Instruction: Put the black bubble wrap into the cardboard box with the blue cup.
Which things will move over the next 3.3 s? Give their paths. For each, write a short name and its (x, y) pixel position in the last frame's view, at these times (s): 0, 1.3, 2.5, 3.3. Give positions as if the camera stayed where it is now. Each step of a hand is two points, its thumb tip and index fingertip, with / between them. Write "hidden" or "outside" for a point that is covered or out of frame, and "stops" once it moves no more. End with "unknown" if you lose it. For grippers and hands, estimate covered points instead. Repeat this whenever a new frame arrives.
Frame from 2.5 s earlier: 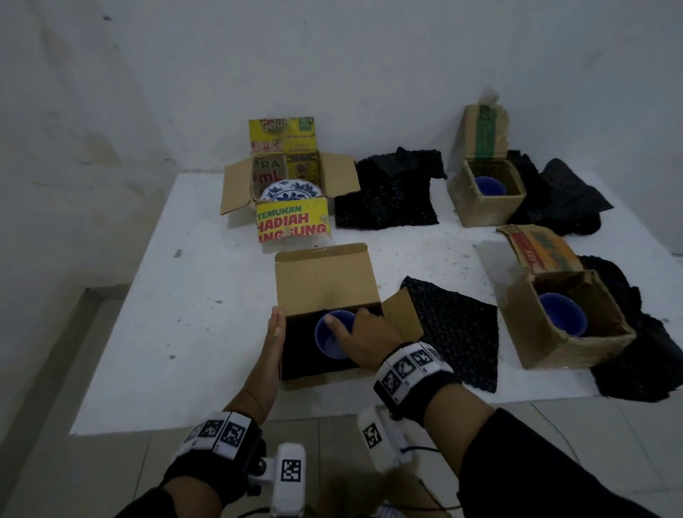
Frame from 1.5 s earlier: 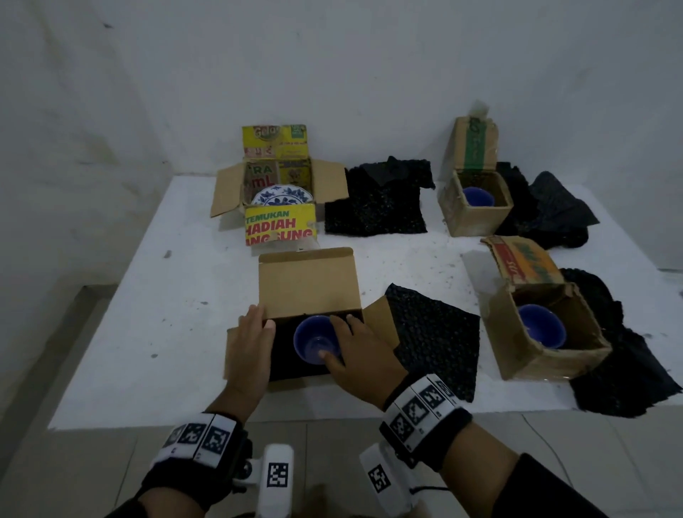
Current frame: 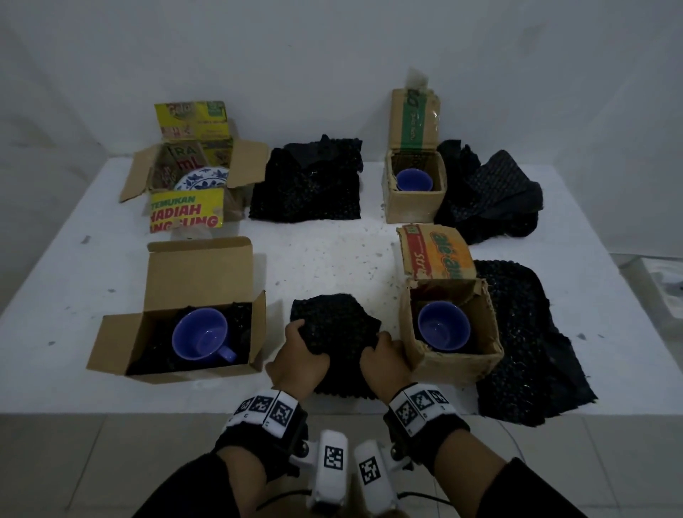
black bubble wrap sheet: (338, 340) (182, 322) (187, 322) (181, 323)
left hand: (329, 351)/(303, 318) (131, 330)/(132, 300) (152, 352)/(147, 303) (150, 349)/(147, 306)
right hand: (367, 349)/(376, 340) (243, 307)/(222, 286) (181, 359)/(211, 306) (179, 361)/(203, 304)

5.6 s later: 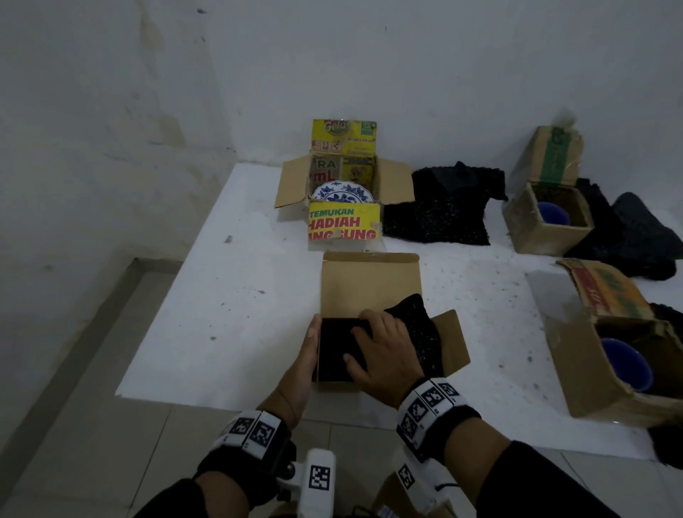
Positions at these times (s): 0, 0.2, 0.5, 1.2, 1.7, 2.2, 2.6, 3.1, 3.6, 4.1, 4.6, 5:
black bubble wrap sheet: (376, 342) (376, 343) (376, 343) (373, 350) (367, 347) (371, 351) (367, 349) (363, 346) (362, 346) (363, 345) (378, 344) (371, 347)
right hand: (344, 356)/(357, 342) (343, 356)/(350, 332) (342, 351)/(357, 344) (349, 370)/(379, 330) (351, 368)/(376, 318) (409, 380)/(372, 317) (394, 373)/(373, 318) (374, 376)/(369, 318) (362, 379)/(366, 323) (346, 369)/(371, 324) (330, 368)/(337, 354) (362, 358)/(374, 328)

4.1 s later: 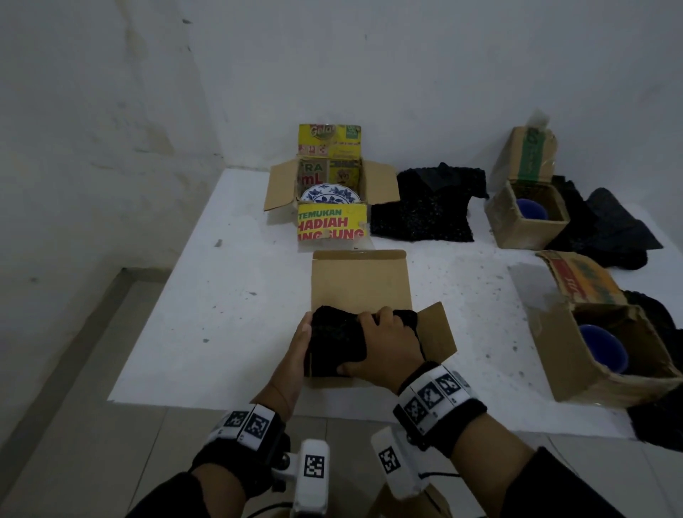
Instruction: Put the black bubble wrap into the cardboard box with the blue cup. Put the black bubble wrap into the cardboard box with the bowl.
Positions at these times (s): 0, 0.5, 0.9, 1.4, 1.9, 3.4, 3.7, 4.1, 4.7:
plain brown cardboard box: (362, 329) (362, 330) (362, 330) (361, 330) (361, 330) (360, 335) (362, 337) (365, 349) (354, 351)
black bubble wrap sheet: (354, 341) (369, 339) (362, 342) (359, 344) (365, 345) (365, 345) (365, 345) hidden hidden
left hand: (305, 323)/(314, 312) (308, 321)/(317, 315) (302, 318)/(316, 308) (303, 320)/(320, 310) (317, 349)/(301, 312) (327, 347)/(329, 332) (325, 350)/(299, 293) (311, 345)/(323, 321) (342, 380)/(320, 319)
right hand: (339, 363)/(362, 320) (323, 363)/(329, 350) (354, 351)/(364, 323) (372, 338)/(378, 320) (397, 332)/(399, 311) (397, 338)/(401, 320) (396, 335)/(427, 279) (421, 339)/(396, 318) (362, 392)/(393, 352)

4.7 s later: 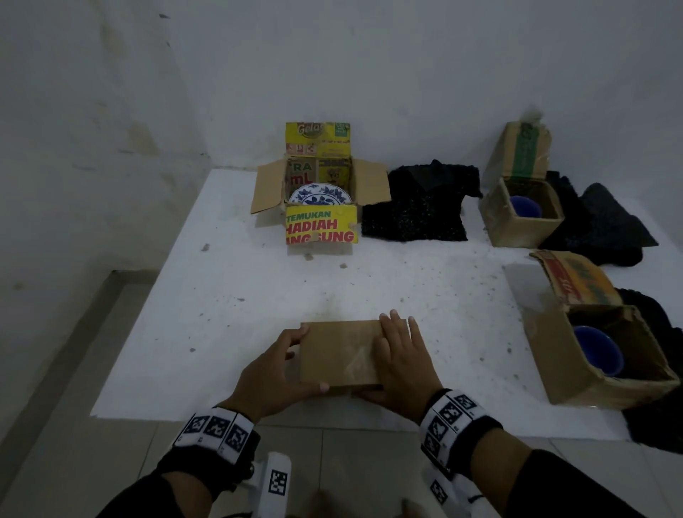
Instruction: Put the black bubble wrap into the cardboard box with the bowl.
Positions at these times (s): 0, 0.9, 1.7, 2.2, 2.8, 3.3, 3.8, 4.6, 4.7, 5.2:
plain brown cardboard box: (346, 356) (349, 353) (368, 350) (368, 350) (368, 350) (368, 350) (368, 350) hidden hidden hidden
black bubble wrap piece: hidden hidden (428, 201) (428, 200) (442, 191) (451, 171) (403, 125) (321, 151) (319, 155) (324, 171)
left hand: (330, 391)/(308, 326) (330, 382)/(308, 321) (438, 237)/(427, 203) (427, 221)/(421, 188) (445, 202)/(432, 182) (446, 173)/(439, 156) (383, 123)/(386, 119) (310, 158)/(312, 151) (309, 163)/(314, 154) (291, 157)/(296, 157)
right hand: (352, 401)/(384, 358) (356, 421)/(375, 346) (444, 232)/(435, 212) (434, 216)/(428, 203) (453, 189)/(450, 184) (473, 156)/(467, 146) (404, 137)/(409, 95) (310, 154)/(325, 149) (304, 157)/(323, 155) (333, 170)/(329, 167)

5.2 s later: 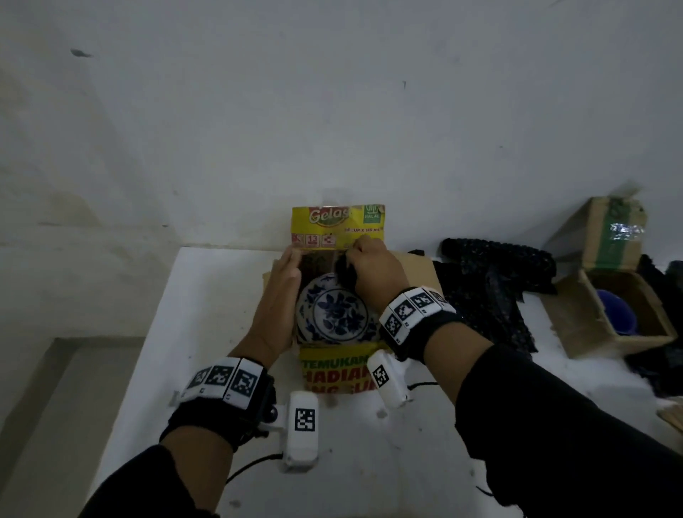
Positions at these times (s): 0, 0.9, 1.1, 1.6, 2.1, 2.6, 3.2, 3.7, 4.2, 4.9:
black bubble wrap piece: (346, 268) (354, 273) (352, 275) (361, 276) (358, 277) (362, 272) (367, 277) (365, 272) (362, 266) (364, 275)
black bubble wrap piece: (496, 304) (496, 304) (496, 304) (496, 304) (496, 304) (496, 304) (496, 304) (496, 304) (496, 304) (496, 337)
left hand: (303, 263)/(307, 252) (300, 299)/(298, 262) (300, 302)/(299, 265) (285, 278)/(303, 264) (270, 278)/(299, 263) (278, 280)/(301, 264) (280, 281)/(300, 265) (280, 279)/(297, 262) (319, 271)/(312, 258) (493, 362)/(504, 318)
right hand: (360, 269)/(352, 261) (354, 279)/(359, 279) (348, 302)/(352, 271) (326, 323)/(343, 276) (319, 339)/(348, 275) (321, 334)/(354, 273) (323, 332)/(352, 273) (323, 332)/(349, 272) (335, 314)/(350, 266) (488, 367)/(508, 330)

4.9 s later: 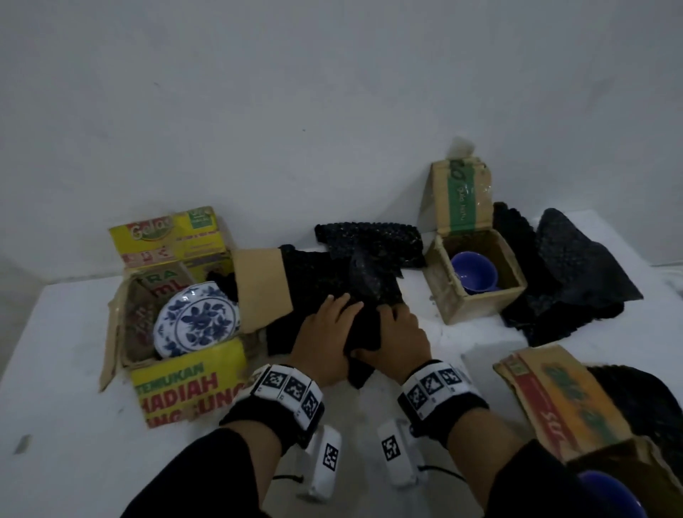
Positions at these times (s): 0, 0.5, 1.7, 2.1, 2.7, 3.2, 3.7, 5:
black bubble wrap piece: (363, 318) (367, 300) (152, 282) (168, 286) (167, 302) (166, 300) (167, 296) (173, 293)
yellow printed cardboard box: (184, 318) (184, 318) (184, 318) (177, 311) (179, 309) (174, 307) (177, 302) (183, 301)
left hand: (351, 345)/(361, 299) (356, 329)/(354, 294) (57, 294)/(93, 279) (68, 302)/(122, 287) (85, 308)/(120, 285) (84, 307)/(117, 284) (94, 311)/(119, 287) (103, 309)/(127, 289)
right hand: (354, 350)/(379, 309) (368, 302)/(376, 304) (170, 276)/(155, 281) (163, 304)/(183, 278) (149, 318)/(164, 302) (176, 341)/(160, 291) (176, 340)/(164, 292) (186, 352)/(163, 292)

